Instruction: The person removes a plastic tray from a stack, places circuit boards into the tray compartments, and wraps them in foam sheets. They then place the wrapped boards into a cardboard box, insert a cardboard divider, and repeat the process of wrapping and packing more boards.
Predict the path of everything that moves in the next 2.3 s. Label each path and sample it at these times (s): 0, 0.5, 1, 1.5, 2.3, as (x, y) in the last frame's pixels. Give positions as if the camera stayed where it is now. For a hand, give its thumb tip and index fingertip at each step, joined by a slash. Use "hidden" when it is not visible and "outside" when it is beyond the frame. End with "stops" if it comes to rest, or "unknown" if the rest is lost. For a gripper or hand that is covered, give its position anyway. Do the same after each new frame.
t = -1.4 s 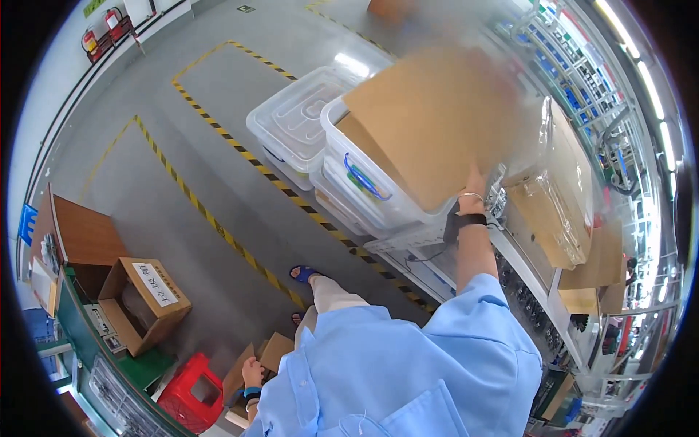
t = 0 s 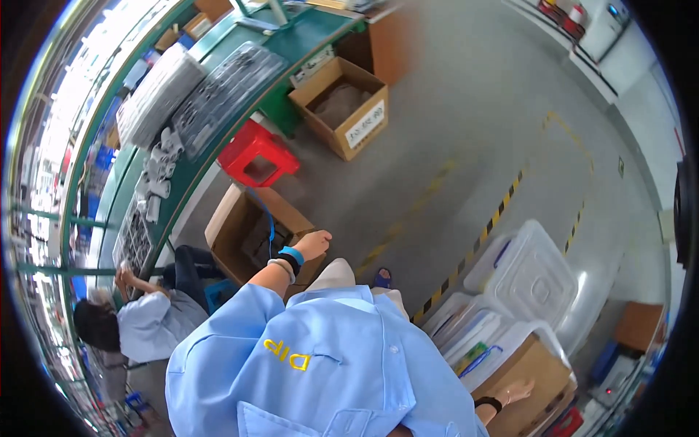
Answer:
white foam sleeve: (171, 140) (171, 140) (171, 140) (169, 142) (159, 133)
left hand: (324, 241)/(328, 239) (260, 208)/(263, 203) (193, 157)/(193, 155) (180, 148)/(170, 148) (159, 139)/(160, 140)
right hand: (526, 380)/(533, 377) (396, 148)/(390, 142) (287, 133)/(283, 132) (249, 108)/(244, 109) (244, 101)/(241, 104)

